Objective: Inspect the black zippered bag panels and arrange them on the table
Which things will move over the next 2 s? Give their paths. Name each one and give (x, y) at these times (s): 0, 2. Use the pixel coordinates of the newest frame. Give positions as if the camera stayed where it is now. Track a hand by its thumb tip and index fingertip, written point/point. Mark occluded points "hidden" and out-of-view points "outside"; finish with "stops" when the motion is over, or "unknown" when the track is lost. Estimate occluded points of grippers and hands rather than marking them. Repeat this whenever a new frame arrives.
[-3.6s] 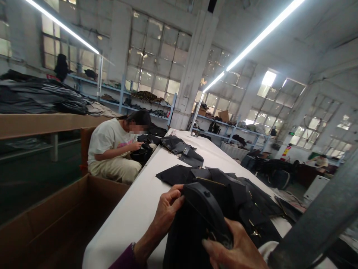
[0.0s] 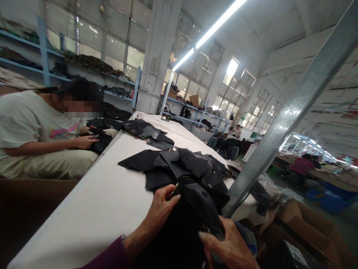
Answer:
black zippered bag panel: (179, 235) (158, 185)
black handheld trimming tool: (205, 209) (191, 203)
left hand: (183, 196)/(184, 195) (159, 179)/(160, 177)
right hand: (201, 231)/(204, 232) (187, 218)/(189, 220)

